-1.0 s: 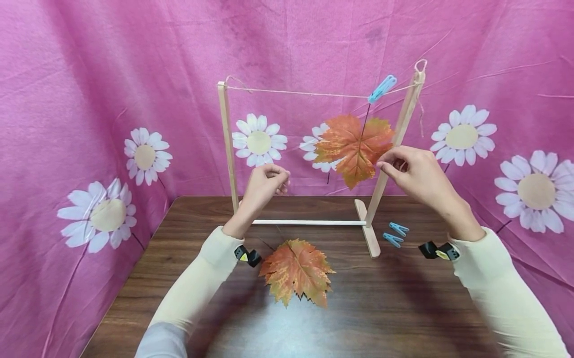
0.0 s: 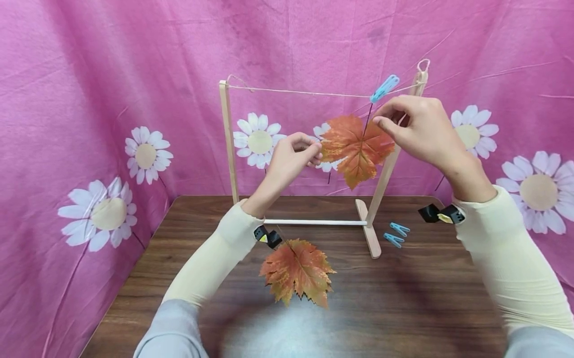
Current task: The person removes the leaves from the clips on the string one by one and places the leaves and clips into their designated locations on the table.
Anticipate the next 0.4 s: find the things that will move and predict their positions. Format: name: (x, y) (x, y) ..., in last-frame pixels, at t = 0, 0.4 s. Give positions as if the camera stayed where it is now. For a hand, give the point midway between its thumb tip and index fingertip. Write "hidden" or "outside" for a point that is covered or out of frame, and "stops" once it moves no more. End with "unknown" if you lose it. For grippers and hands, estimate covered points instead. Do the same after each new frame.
left hand: (327, 146) (342, 132)
right hand: (383, 117) (384, 96)

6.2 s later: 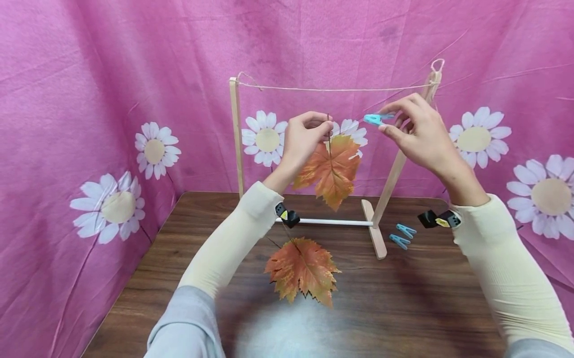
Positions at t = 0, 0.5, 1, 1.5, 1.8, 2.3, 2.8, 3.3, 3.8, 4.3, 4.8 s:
orange maple leaf: (331, 170) (324, 173) (318, 179) (311, 193) (306, 199) (301, 213) (297, 223) (297, 237) (297, 251) (297, 260) (298, 264)
blue clothespin: (377, 119) (376, 131) (376, 143) (378, 156) (380, 165) (386, 178) (390, 191) (399, 200) (409, 211) (416, 224) (419, 231)
left hand: (339, 120) (329, 126) (320, 132) (310, 147) (304, 155) (294, 172) (287, 184) (282, 200) (279, 215) (276, 228) (273, 239)
right hand: (389, 119) (391, 133) (389, 144) (390, 158) (392, 168) (397, 182) (402, 195) (411, 203) (422, 215) (428, 227) (431, 236)

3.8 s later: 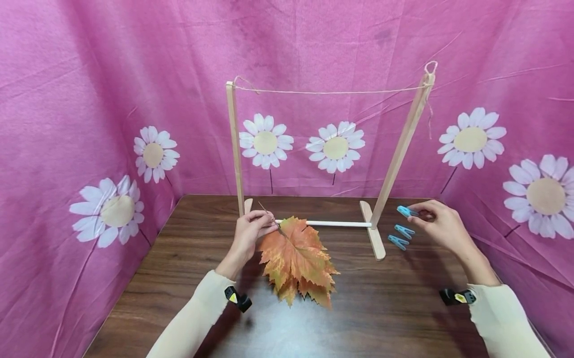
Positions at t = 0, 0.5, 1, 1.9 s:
orange maple leaf: (295, 253) (295, 262) (297, 265) (298, 270)
blue clothespin: (406, 212) (413, 224) (417, 231) (421, 242)
left hand: (277, 217) (274, 230) (271, 240) (271, 252)
right hand: (419, 215) (425, 227) (429, 236) (433, 248)

